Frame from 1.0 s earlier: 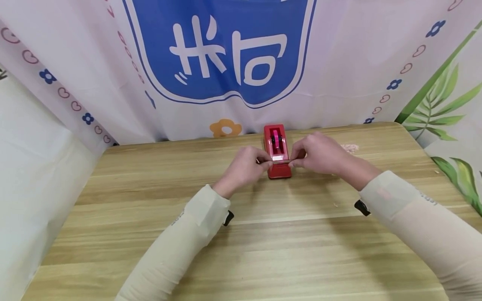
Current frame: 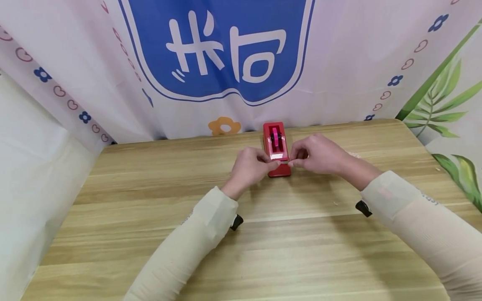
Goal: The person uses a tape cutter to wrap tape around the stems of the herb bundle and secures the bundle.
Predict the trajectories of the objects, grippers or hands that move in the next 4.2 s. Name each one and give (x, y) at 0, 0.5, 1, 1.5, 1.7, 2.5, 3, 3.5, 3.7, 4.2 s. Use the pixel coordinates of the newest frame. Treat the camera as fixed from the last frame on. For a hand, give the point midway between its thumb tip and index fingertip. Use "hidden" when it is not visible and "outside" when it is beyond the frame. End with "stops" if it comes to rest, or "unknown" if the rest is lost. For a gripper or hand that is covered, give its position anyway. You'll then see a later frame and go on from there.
dried herb bundle with pale pink flowers: (291, 162) (291, 163) (291, 163) (291, 164) (290, 164) (290, 169) (289, 171) (284, 172) (283, 176) (283, 183)
left hand: (269, 166) (269, 167) (269, 166) (269, 167) (269, 167) (269, 174) (269, 171) (260, 174) (256, 177) (240, 190)
right hand: (285, 165) (285, 166) (284, 167) (285, 167) (286, 167) (284, 172) (284, 171) (286, 174) (298, 176) (307, 181)

